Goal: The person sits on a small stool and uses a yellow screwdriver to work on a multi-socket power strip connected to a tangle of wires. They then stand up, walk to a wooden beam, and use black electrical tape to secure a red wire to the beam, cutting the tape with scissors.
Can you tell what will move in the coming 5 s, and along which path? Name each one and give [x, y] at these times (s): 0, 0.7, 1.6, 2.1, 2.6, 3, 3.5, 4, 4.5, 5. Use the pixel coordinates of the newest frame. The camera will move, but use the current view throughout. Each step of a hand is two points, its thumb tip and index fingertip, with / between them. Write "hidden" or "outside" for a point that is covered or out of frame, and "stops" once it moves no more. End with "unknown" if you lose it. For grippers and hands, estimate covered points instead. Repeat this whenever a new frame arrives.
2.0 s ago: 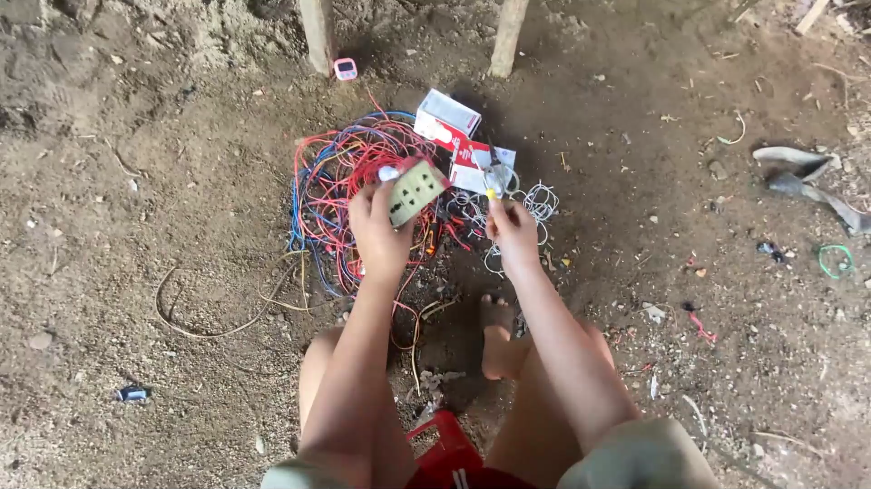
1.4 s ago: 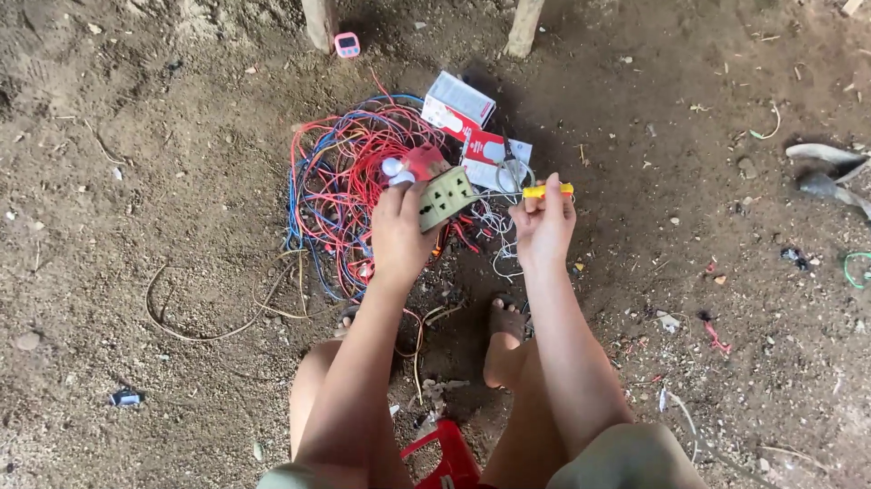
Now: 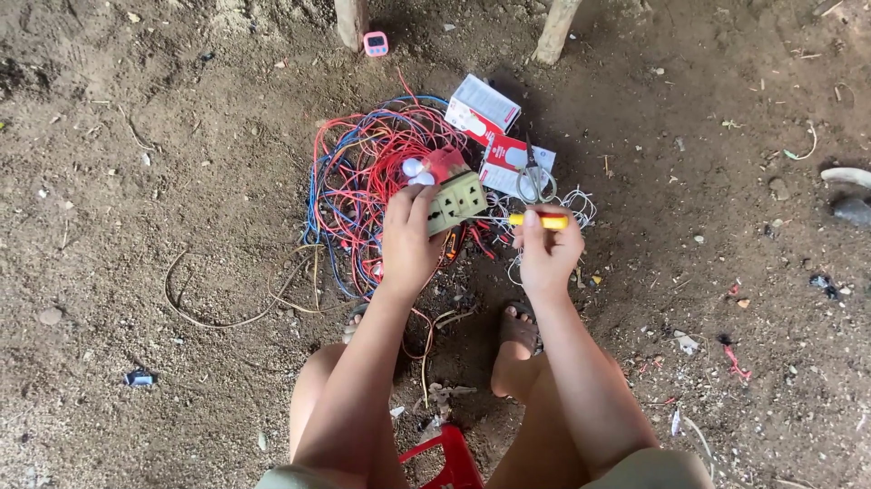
yellow and red screwdriver: [525, 220] [493, 274] [502, 264] [527, 243] [528, 233] [528, 224] [529, 223] [534, 214] stops
left hand: [449, 226]/[435, 188] [445, 207]/[422, 179] [457, 214]/[433, 180] [449, 211]/[430, 181] [446, 214]/[438, 182] [442, 214]/[440, 184] [441, 219]/[433, 183] stops
right hand: [532, 213]/[529, 209] [475, 267]/[487, 263] [484, 261]/[500, 255] [516, 241]/[531, 235] [513, 232]/[531, 224] [513, 222]/[530, 215] [513, 221]/[525, 215] [523, 209]/[533, 206] [546, 207]/[535, 206] [532, 210]/[533, 205]

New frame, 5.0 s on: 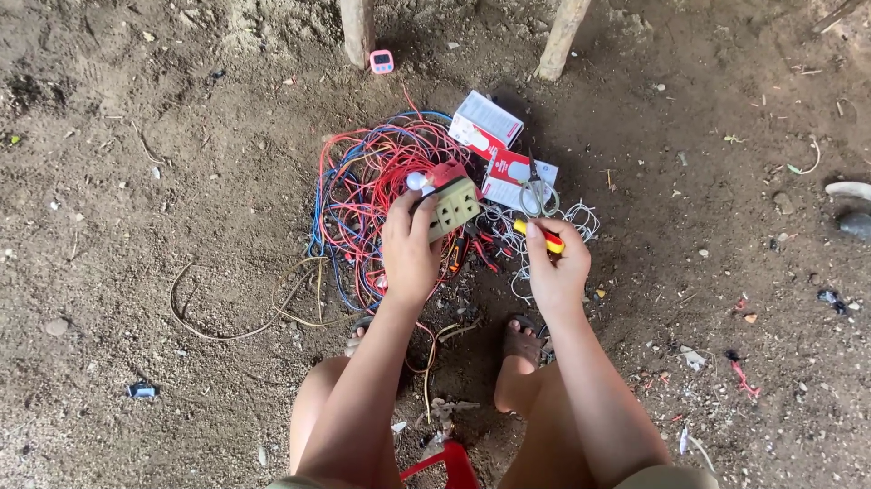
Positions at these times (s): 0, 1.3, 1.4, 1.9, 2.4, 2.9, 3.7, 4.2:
yellow and red screwdriver: [528, 231] [514, 236] stops
right hand: [531, 226]/[533, 221] [507, 236]/[509, 227] [508, 235]/[511, 226] [508, 231]/[517, 226] [514, 231]/[517, 240] [502, 238]/[507, 226] [509, 235]/[518, 221] [507, 231]/[521, 237]

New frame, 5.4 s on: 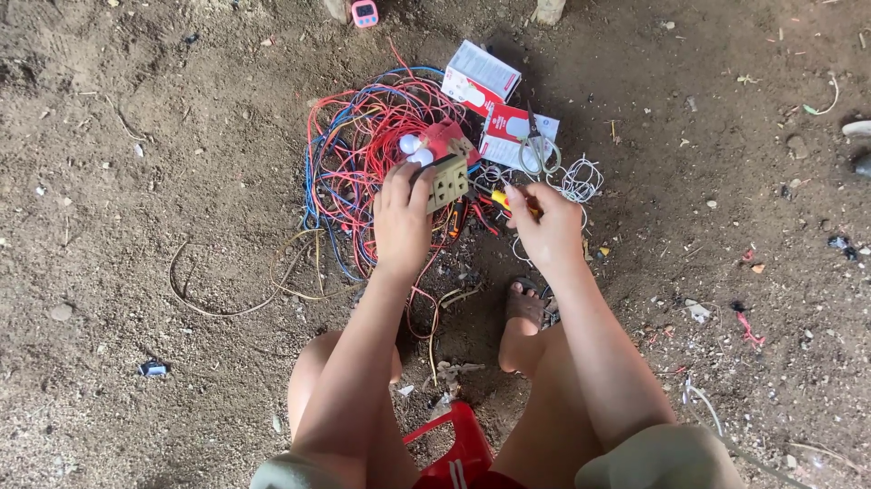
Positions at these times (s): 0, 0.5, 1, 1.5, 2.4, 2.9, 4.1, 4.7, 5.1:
beige multi-socket power strip: [445, 182] [442, 182] [443, 182] [443, 182] [444, 183] [440, 184] [494, 199] [435, 224] [492, 194]
yellow and red screwdriver: [504, 200] [506, 193] [508, 193] [508, 193] [508, 190] [508, 188] [690, 176] [680, 182] [623, 211]
left hand: [424, 200]/[430, 170] [423, 200]/[426, 171] [423, 200]/[428, 172] [423, 198]/[428, 171] [425, 200]/[428, 170] [435, 209]/[420, 168] [486, 221]/[479, 184] [429, 246]/[415, 217] [508, 215]/[471, 186]
right hand: [509, 192]/[511, 205] [501, 199]/[507, 187] [508, 197]/[506, 185] [505, 199]/[510, 187] [510, 195]/[516, 181] [510, 192]/[522, 182] [714, 176]/[705, 181] [708, 184]/[693, 186] [664, 207]/[640, 208]

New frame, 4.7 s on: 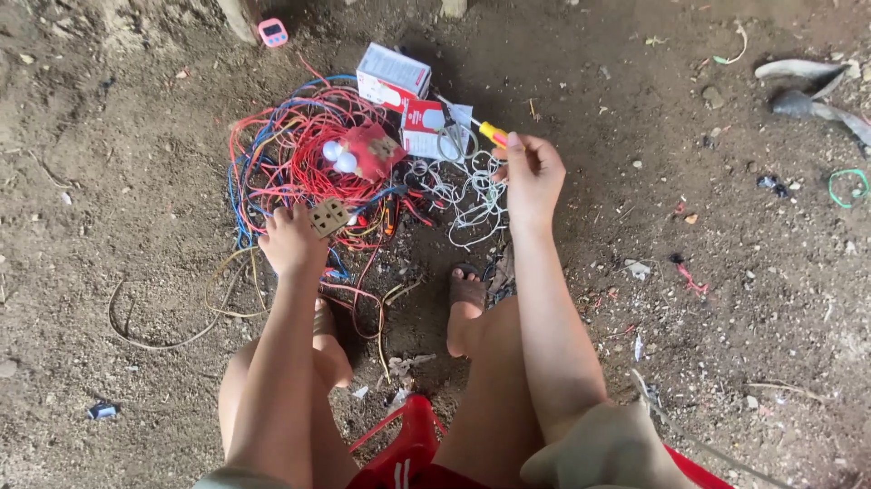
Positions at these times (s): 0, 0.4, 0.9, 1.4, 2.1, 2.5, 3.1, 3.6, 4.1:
beige multi-socket power strip: [325, 217] [322, 173] [320, 176] [309, 160] [312, 156] [317, 158] [321, 162] stops
yellow and red screwdriver: [494, 134] [437, 168] [394, 173] [373, 155] [359, 145] [356, 152] stops
left hand: [323, 240]/[302, 214] [347, 191]/[295, 168] [325, 194]/[286, 171] [320, 186]/[279, 157] [319, 187]/[286, 153] [319, 189]/[290, 154] [320, 191]/[295, 158] stops
right hand: [513, 131]/[510, 137] [468, 157]/[455, 163] [421, 169]/[420, 168] [398, 152]/[398, 150] [375, 142]/[380, 138] [369, 145]/[370, 148] [361, 153]/[368, 138] [364, 155]/[359, 142] [367, 161]/[354, 148]

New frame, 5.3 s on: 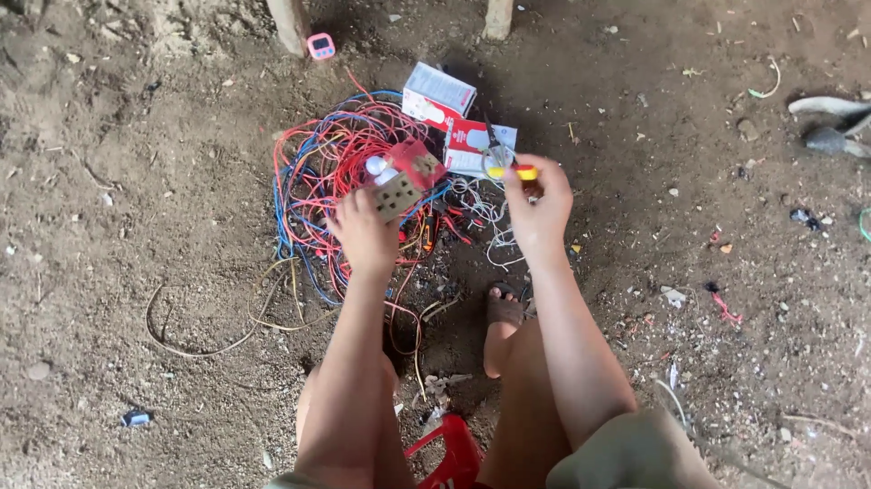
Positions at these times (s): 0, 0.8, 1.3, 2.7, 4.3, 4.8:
beige multi-socket power strip: [396, 197] [325, 227] [334, 223] [337, 235] [346, 226] [346, 226]
yellow and red screwdriver: [502, 173] [501, 236] [469, 249] [467, 258] stops
scissors with pale handles: [495, 145] [495, 145] [495, 145] [495, 145] [495, 130] [547, 167]
roll of black electrical tape: hidden [453, 197] [453, 197] [453, 189] [402, 206] hidden
left hand: [396, 220]/[370, 194] [337, 242]/[307, 230] [347, 234]/[320, 231] [351, 248]/[327, 242] [411, 184]/[414, 188] unknown
right hand: [508, 171]/[519, 157] [503, 227]/[509, 225] [466, 232]/[470, 230] [449, 190]/[454, 193] [500, 137]/[506, 127] [555, 130]/[552, 145]

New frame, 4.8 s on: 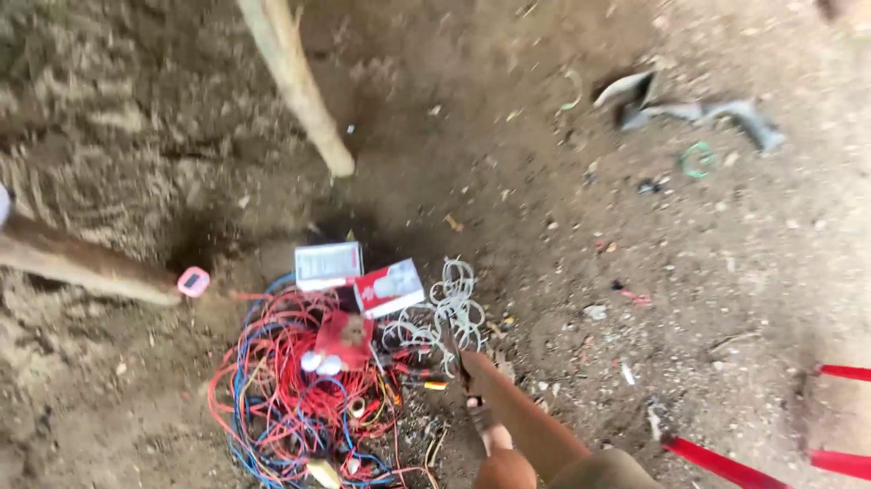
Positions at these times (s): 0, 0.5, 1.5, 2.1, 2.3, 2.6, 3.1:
scissors with pale handles: [460, 361] [599, 301] [678, 50] outside outside outside outside
right hand: [451, 348]/[456, 366] [676, 331]/[645, 336] outside outside outside outside outside

